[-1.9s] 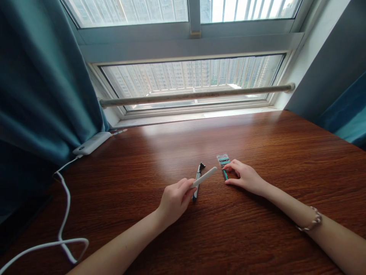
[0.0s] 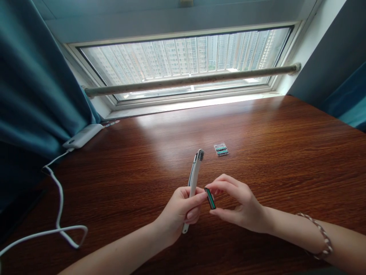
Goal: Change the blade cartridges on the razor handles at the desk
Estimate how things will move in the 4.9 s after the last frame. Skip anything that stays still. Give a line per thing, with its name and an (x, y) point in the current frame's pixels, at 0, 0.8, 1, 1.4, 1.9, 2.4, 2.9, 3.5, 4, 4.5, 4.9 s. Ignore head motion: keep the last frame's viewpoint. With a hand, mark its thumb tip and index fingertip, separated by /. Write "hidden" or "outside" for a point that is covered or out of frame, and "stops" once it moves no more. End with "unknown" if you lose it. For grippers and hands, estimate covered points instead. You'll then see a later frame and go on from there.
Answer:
white cleaning brush: (193, 188) (202, 184) (202, 182) (201, 180) (201, 178) (201, 178) (203, 183) stops
black and green blade cartridge: (210, 199) (224, 181) (225, 178) (224, 178) (224, 174) (224, 169) (223, 172) (224, 171) (227, 168) stops
left hand: (206, 193)/(207, 200) (192, 193)/(197, 186) (191, 192)/(197, 186) (191, 190)/(196, 183) (192, 189)/(196, 181) (192, 189)/(196, 182) (193, 192)/(198, 184) (194, 194)/(199, 186) (194, 194)/(200, 188) (193, 194)/(199, 185) (193, 194)/(199, 185)
right hand: (214, 213)/(208, 189) (224, 192)/(219, 170) (225, 190)/(221, 168) (225, 188)/(221, 167) (225, 185)/(221, 167) (224, 180)/(221, 164) (223, 181)/(220, 164) (224, 180)/(223, 164) stops

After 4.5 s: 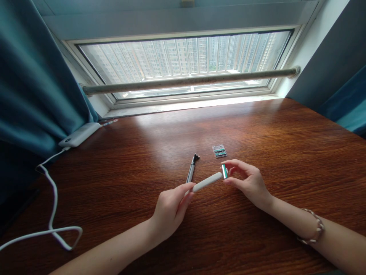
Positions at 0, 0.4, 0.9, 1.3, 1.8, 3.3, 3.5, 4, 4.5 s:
black and green blade cartridge: (224, 172) (224, 170) (221, 176) (220, 180) (221, 177) (222, 180) (222, 181) (222, 175) (222, 180)
right hand: (223, 181)/(223, 166) (222, 181)/(222, 165) (220, 186)/(219, 169) (220, 191)/(218, 172) (221, 189)/(219, 171) (221, 192)/(218, 173) (221, 192)/(219, 172) (222, 188)/(220, 169) (222, 193)/(220, 173)

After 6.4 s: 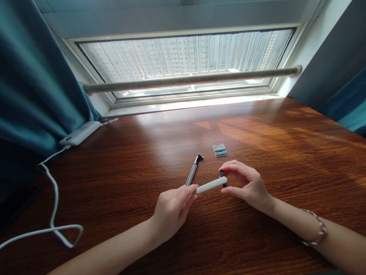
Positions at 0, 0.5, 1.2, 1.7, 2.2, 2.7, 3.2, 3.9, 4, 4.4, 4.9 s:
right hand: (223, 192)/(222, 171) (224, 196)/(227, 165) (224, 193)/(232, 164) (223, 200)/(231, 169) (224, 198)/(231, 168) (223, 195)/(232, 167) (224, 193)/(234, 167) (224, 200)/(234, 171) (224, 201)/(233, 171) (224, 196)/(233, 168) (226, 191)/(238, 164)

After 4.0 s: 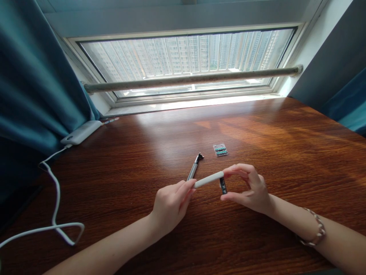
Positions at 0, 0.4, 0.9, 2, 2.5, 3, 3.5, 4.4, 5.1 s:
black and green blade cartridge: (223, 185) (224, 181) (227, 177) (226, 178) (222, 180) (225, 181) (226, 180) (228, 174) (224, 175)
right hand: (224, 200)/(233, 170) (224, 195)/(233, 167) (226, 190)/(238, 163) (229, 190)/(239, 164) (224, 193)/(234, 162) (224, 194)/(234, 158) (225, 194)/(236, 158) (226, 187)/(239, 155) (225, 186)/(237, 158)

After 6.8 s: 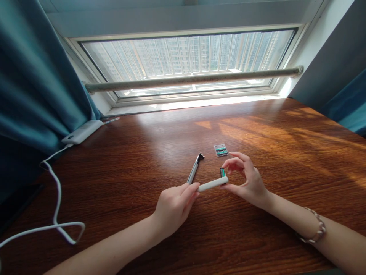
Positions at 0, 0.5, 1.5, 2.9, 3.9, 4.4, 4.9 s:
white cleaning brush: (205, 186) (203, 184) (203, 185) (202, 183) (202, 182) (201, 182) (199, 179)
left hand: (194, 195)/(199, 187) (193, 193)/(197, 185) (193, 194)/(198, 185) (192, 191)/(196, 183) (191, 192)/(195, 183) (190, 191)/(194, 183) (189, 189)/(192, 180)

